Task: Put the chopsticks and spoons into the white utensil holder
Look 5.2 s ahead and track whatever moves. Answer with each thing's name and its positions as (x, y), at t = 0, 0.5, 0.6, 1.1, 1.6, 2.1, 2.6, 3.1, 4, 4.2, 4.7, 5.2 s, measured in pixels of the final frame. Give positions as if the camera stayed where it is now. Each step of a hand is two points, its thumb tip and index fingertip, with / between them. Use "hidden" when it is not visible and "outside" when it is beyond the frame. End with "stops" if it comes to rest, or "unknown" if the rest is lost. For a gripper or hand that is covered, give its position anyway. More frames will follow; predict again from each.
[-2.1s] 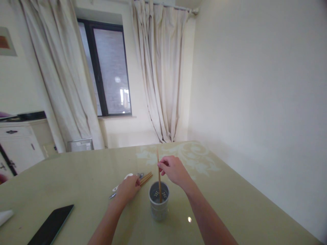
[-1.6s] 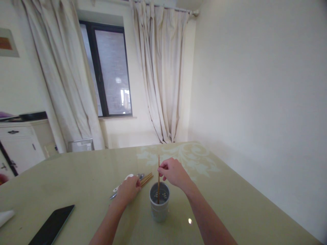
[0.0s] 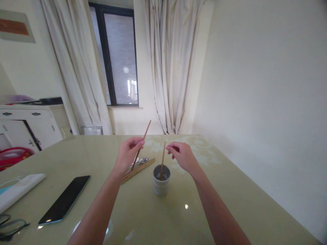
wooden chopstick: (141, 146) (160, 140) (161, 140) (174, 143) (169, 154) (165, 158) (164, 160) (164, 155) stops
wooden chopstick: hidden hidden hidden hidden hidden hidden (141, 167) (150, 147) (174, 150) (171, 152) (165, 163) (166, 160)
left hand: (145, 141)/(144, 141) (161, 146)/(161, 147) (162, 146)/(162, 146) (143, 162)/(144, 164) (140, 168)/(143, 168) (141, 169)/(142, 169) (142, 169)/(142, 170) (154, 147)/(153, 147) (145, 162)/(145, 164) (143, 165)/(144, 166) (141, 167)/(142, 168) (141, 168)/(141, 168)
right hand: (167, 147)/(166, 152) (162, 140)/(160, 142) (163, 140)/(161, 143) (177, 135)/(177, 139) (169, 147)/(168, 151) (165, 153)/(165, 158) (164, 157)/(166, 162) (166, 146)/(165, 150) (179, 134)/(180, 140) (171, 139)/(173, 145) (162, 155)/(164, 158) (163, 157)/(165, 160)

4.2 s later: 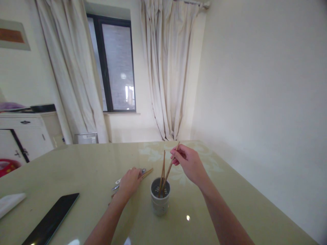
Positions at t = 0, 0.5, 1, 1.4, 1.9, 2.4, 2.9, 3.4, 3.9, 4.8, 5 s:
wooden chopstick: (171, 165) (164, 176) (165, 172) stops
wooden chopstick: hidden hidden hidden (137, 187) (136, 172) (155, 162) (174, 160) (166, 170) (165, 174) (173, 179) (173, 179)
wooden chopstick: hidden hidden hidden hidden hidden hidden hidden (132, 182) (138, 177) (154, 159) (158, 159)
left hand: (140, 177)/(141, 178) (138, 179)/(139, 180) (137, 180)/(138, 180) (139, 185)/(141, 183) (143, 160)/(142, 163) (161, 163)/(159, 164) (140, 175)/(141, 176) (137, 179)/(138, 180) (141, 173)/(140, 177) (156, 160)/(154, 161) (159, 161)/(157, 162)
right hand: (171, 150)/(172, 155) (161, 166)/(162, 169) (162, 168)/(165, 172) (161, 169)/(166, 174) (165, 161)/(172, 167) (173, 146)/(170, 151) (192, 137)/(189, 145) (168, 156)/(169, 163) (166, 159)/(170, 166) (165, 155)/(166, 155) (166, 153)/(165, 154)

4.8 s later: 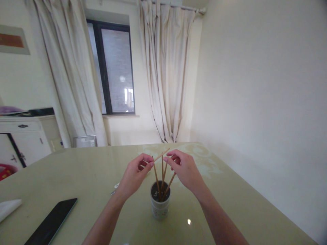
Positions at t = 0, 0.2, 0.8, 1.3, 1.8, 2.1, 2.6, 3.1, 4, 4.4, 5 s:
wooden chopstick: (152, 161) (157, 162) (169, 157) (167, 171) (163, 178) (165, 179) (172, 180) (172, 180) (172, 180) hidden hidden
wooden chopstick: hidden hidden hidden (140, 179) (130, 189) (134, 185) (144, 161) (160, 161) (165, 172) (163, 178) (169, 179)
metal spoon: hidden hidden hidden hidden hidden hidden hidden hidden (127, 183) (127, 183) (137, 165)
left hand: (155, 162)/(153, 163) (158, 164)/(156, 164) (148, 164)/(148, 168) (134, 184)/(137, 183) (134, 185)/(136, 184) (135, 182)/(137, 184) (147, 160)/(147, 160) (157, 168)/(156, 165) (133, 180)/(137, 177) (133, 179)/(135, 180) (137, 164)/(137, 166)
right hand: (164, 157)/(165, 157) (165, 155)/(164, 157) (184, 141)/(182, 147) (170, 153)/(171, 160) (163, 164)/(165, 173) (164, 164)/(169, 174) (170, 156)/(173, 155) (178, 144)/(173, 150) (170, 153)/(171, 162) (163, 167)/(165, 173) (168, 160)/(171, 159)

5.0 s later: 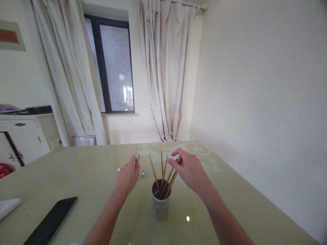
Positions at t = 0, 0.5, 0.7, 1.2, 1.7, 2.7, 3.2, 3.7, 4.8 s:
metal spoon: (137, 164) (159, 159) (159, 160) (169, 163) (162, 178) (163, 183) stops
metal spoon: (139, 176) (139, 176) (139, 176) (137, 178) (135, 180) (132, 177) (160, 164) (174, 160) (160, 177)
white ceramic spoon: (120, 170) (120, 170) (120, 170) (120, 170) (120, 170) (120, 170) (120, 170) (120, 170) (129, 178)
left hand: (137, 163)/(137, 164) (160, 163)/(163, 160) (160, 163)/(164, 162) (148, 157)/(150, 153) (129, 181)/(130, 181) (136, 175)/(131, 176) (154, 169)/(147, 172) (154, 187)/(154, 195) (125, 180)/(131, 178)
right hand: (168, 159)/(171, 158) (168, 153)/(165, 158) (168, 153)/(165, 156) (179, 147)/(177, 151) (164, 168)/(163, 171) (157, 167)/(163, 161) (168, 148)/(164, 153) (180, 145)/(178, 152) (160, 174)/(161, 176)

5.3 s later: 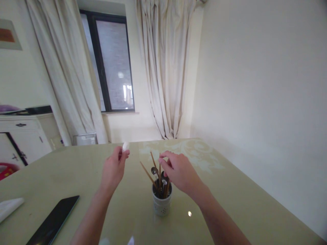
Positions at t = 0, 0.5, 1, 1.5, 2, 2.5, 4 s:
white utensil holder: (162, 201) (162, 201) (162, 201) (162, 201) (166, 196) (186, 178) (203, 176)
white ceramic spoon: (125, 148) (160, 161) (164, 185) (163, 198) (161, 213) stops
left hand: (128, 151)/(127, 154) (161, 168)/(156, 161) (143, 168)/(137, 160) (161, 202)/(147, 179) (162, 208)/(160, 185) (160, 211)/(158, 189) unknown
right hand: (160, 159)/(158, 162) (167, 151)/(166, 155) (161, 170)/(164, 173) (155, 185)/(157, 186) (160, 202)/(172, 175) (180, 180)/(189, 166) (151, 233)/(147, 214)

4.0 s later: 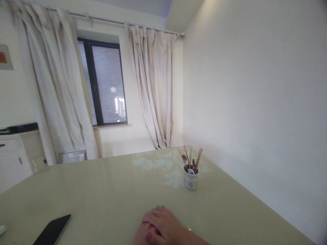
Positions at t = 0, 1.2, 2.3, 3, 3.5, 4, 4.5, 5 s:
white utensil holder: (191, 179) (191, 177) (153, 220) (154, 222) (154, 223) (155, 220) (154, 219) (151, 219)
bunch of wooden chopsticks: (191, 159) (191, 159) (191, 159) (152, 192) (150, 189) (117, 181) (109, 175) (116, 176)
right hand: (146, 240)/(141, 224) (184, 175)/(192, 169) (145, 237)/(154, 192) (146, 241)/(153, 195) (146, 239)/(153, 195) (148, 236)/(155, 193) (149, 234)/(156, 192) (152, 216)/(158, 185)

